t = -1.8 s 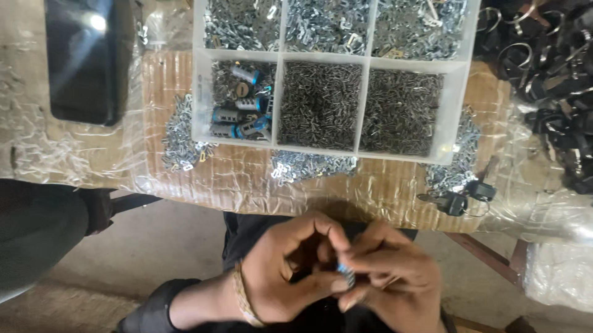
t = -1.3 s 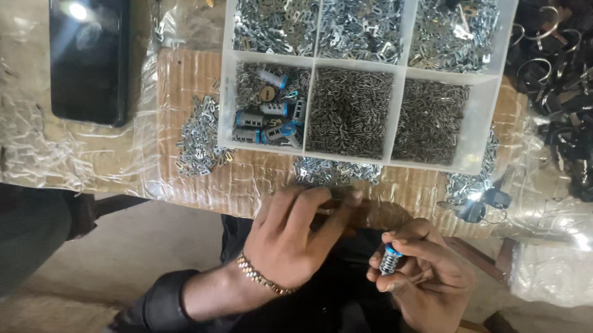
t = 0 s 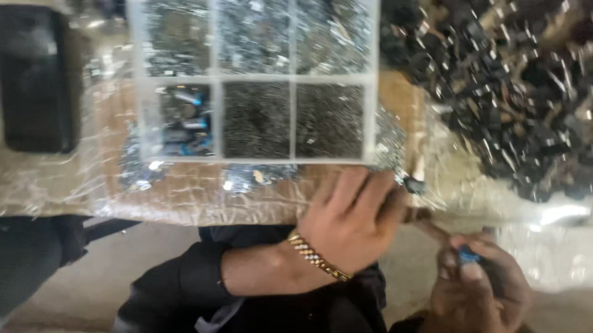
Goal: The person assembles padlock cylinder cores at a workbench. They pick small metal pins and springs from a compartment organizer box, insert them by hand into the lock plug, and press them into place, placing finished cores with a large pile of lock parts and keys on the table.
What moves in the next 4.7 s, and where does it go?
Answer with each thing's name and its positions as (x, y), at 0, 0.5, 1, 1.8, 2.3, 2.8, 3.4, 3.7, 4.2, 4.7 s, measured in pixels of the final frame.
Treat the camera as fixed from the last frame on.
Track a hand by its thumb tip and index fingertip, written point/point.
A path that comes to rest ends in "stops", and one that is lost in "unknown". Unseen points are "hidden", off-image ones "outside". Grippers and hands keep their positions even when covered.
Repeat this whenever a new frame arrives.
pair of black-headed keys on a ring: (412, 188) (238, 242) hidden hidden hidden hidden hidden hidden hidden hidden
grey lock plug with blue cap: (194, 124) hidden hidden hidden hidden hidden (288, 83) (290, 84) (294, 99) (285, 77)
left hand: (400, 210)/(403, 191) (232, 256)/(238, 240) (220, 227)/(235, 203) (222, 128)/(223, 115) (205, 133)/(215, 114) (175, 95)/(183, 69) (260, 116)/(254, 108) (270, 118)/(254, 102) (266, 113)/(255, 98) (267, 111)/(253, 108)
right hand: (469, 273)/(469, 261) (302, 236)/(292, 214) (299, 149)/(296, 133) (352, 38)/(364, 34) (331, 73)/(335, 53) (309, 91)/(305, 63) (320, 88)/(312, 62) (315, 93)/(308, 73) (306, 117)/(302, 87) (306, 95)/(304, 53)

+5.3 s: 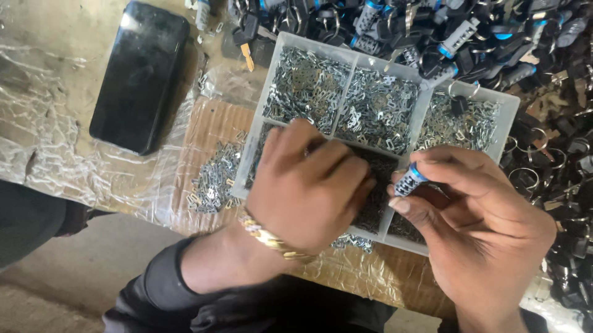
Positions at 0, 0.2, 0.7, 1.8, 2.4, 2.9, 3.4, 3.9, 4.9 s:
grey lock plug with blue cap: (409, 180) (415, 177) (399, 191) (399, 194) (420, 169) (403, 190) (413, 174) (397, 200) (398, 196)
left hand: (365, 180)/(354, 175) (378, 188)/(373, 174) (371, 197)/(375, 180) (376, 191)/(373, 175) (354, 179)/(364, 173) (377, 197)/(365, 186) (365, 178)/(377, 169) (380, 198)/(353, 183) (381, 200)/(351, 191)
right hand: (398, 196)/(418, 161) (404, 194)/(428, 152) (398, 205)/(412, 180) (399, 205)/(418, 182) (411, 189)/(438, 147) (399, 203)/(420, 173) (405, 192)/(428, 155) (396, 207)/(415, 188) (393, 207)/(411, 186)

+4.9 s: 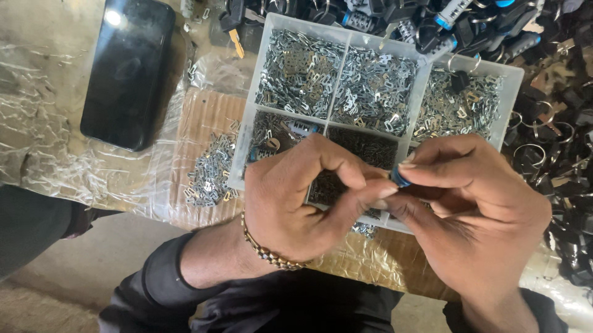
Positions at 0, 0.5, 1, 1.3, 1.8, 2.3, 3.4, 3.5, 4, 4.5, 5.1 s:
grey lock plug with blue cap: (398, 178) (395, 186) (391, 188) (405, 154) (403, 173) (412, 155) (414, 326) (406, 324) (376, 301) outside (513, 326)
pair of black-headed keys on a ring: hidden hidden hidden hidden hidden hidden (576, 62) (376, 158) (449, 248) (511, 324) (479, 272)
left hand: (381, 183)/(349, 175) (389, 196)/(364, 180) (380, 213)/(364, 181) (359, 161)/(351, 152) (376, 180)/(382, 167) (358, 172)/(371, 158) outside/(558, 95) (351, 161)/(383, 164) (265, 274)/(281, 266) (457, 325)/(472, 316) (319, 275)/(339, 270)
right hand: (394, 190)/(411, 167) (388, 196)/(402, 176) (391, 196)/(401, 170) (400, 177)/(416, 134) (401, 192)/(418, 163) (400, 175)/(424, 129) outside/(431, 327) outside/(416, 322) (365, 322)/(388, 301) outside outside/(532, 324)

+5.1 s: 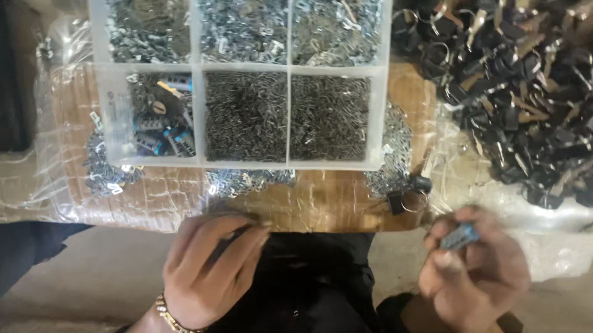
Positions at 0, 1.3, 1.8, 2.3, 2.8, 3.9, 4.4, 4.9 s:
grey lock plug with blue cap: (459, 237) (324, 257) (290, 286) (335, 258) (306, 284) (334, 260) (241, 292) (256, 281)
left hand: (255, 235)/(267, 224) (277, 266)/(271, 263) (284, 295)/(272, 270) (261, 242)/(259, 233) (292, 292)/(300, 271) (298, 286)/(296, 279) (220, 300)/(226, 264) (188, 220)/(142, 176)
right hand: (439, 251)/(475, 230) (319, 278)/(335, 247) (300, 292)/(300, 278) (325, 275)/(342, 236) (314, 293)/(320, 269) (327, 281)/(341, 247) (267, 298)/(264, 273) (260, 294)/(252, 255)

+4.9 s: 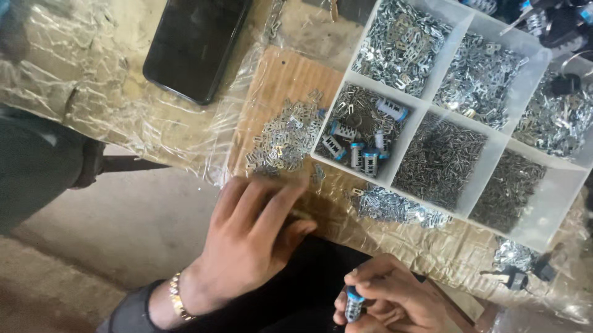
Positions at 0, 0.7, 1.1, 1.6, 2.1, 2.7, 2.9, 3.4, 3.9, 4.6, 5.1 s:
grey lock plug with blue cap: (354, 304) (365, 288) (370, 291) (389, 284) (359, 289) (409, 308) (419, 307) (390, 292) outside outside outside
left hand: (316, 225)/(307, 174) (321, 230)/(305, 169) (298, 244)/(308, 228) (361, 285)/(371, 274) (344, 280)/(346, 252) (343, 274)/(353, 273) (409, 322)/(419, 316) (380, 318)/(407, 305) (473, 293)/(515, 262) (426, 288)/(465, 263) (406, 294)/(434, 279)
right hand: (348, 317)/(361, 280) (361, 314)/(375, 277) (364, 311)/(380, 276) (378, 303)/(401, 270) (353, 308)/(364, 277) (398, 322)/(423, 295) (409, 328)/(431, 294) (372, 304)/(396, 280) outside outside/(482, 332) outside/(494, 329)

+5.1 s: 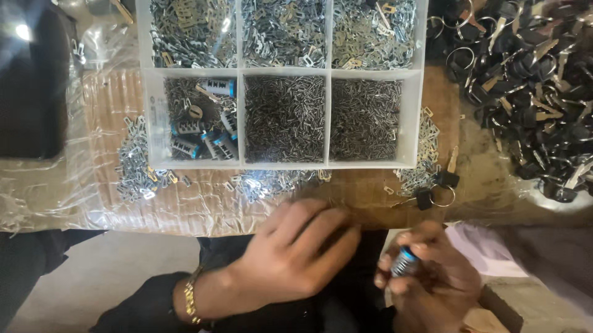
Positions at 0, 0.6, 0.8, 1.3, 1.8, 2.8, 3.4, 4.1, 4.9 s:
grey lock plug with blue cap: (403, 262) (344, 260) (347, 279) (469, 234) (338, 248) hidden hidden hidden hidden
pair of black-headed keys on a ring: (436, 190) (436, 190) (436, 190) (355, 253) (301, 268) (347, 269) hidden hidden hidden
left hand: (331, 250)/(346, 225) (335, 291)/(344, 273) (370, 291)/(371, 255) (340, 272)/(327, 249) (299, 258)/(290, 249) (275, 295)/(289, 260) (172, 121)/(173, 133) (293, 117)/(287, 104) (302, 113)/(290, 103)
right hand: (397, 279)/(421, 247) (342, 283)/(348, 256) (349, 292)/(342, 269) (473, 240)/(489, 225) (348, 247)/(353, 237) (364, 253)/(359, 261) (335, 178)/(335, 143) (351, 106)/(350, 68) (340, 115)/(355, 63)

